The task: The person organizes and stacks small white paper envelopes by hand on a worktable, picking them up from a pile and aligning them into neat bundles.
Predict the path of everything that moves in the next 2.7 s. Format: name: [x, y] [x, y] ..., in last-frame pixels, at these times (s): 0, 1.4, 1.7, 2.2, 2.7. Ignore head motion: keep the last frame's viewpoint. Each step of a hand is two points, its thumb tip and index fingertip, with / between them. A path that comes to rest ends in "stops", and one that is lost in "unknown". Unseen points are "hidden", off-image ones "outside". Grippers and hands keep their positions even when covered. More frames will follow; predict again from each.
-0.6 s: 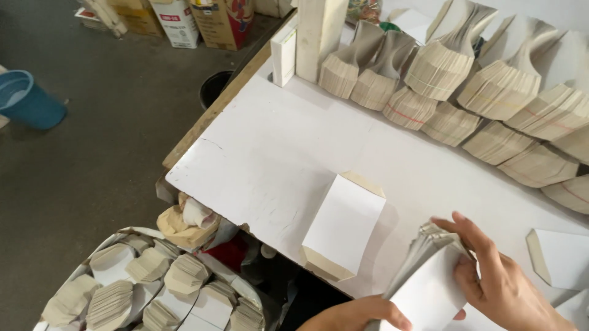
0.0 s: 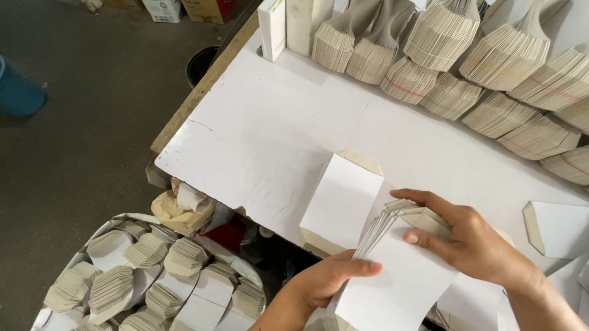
stack of white paper envelopes: [398, 271] [477, 187] [470, 182] [472, 177] [460, 184]
left hand: [375, 261]/[384, 261] [457, 198]/[431, 151] [458, 200]/[413, 146] [441, 175]/[413, 138] [418, 142]/[419, 148]
right hand: [407, 232]/[400, 195] [496, 204]/[527, 180] [491, 212]/[524, 171] [490, 207]/[534, 169] [500, 215]/[519, 202]

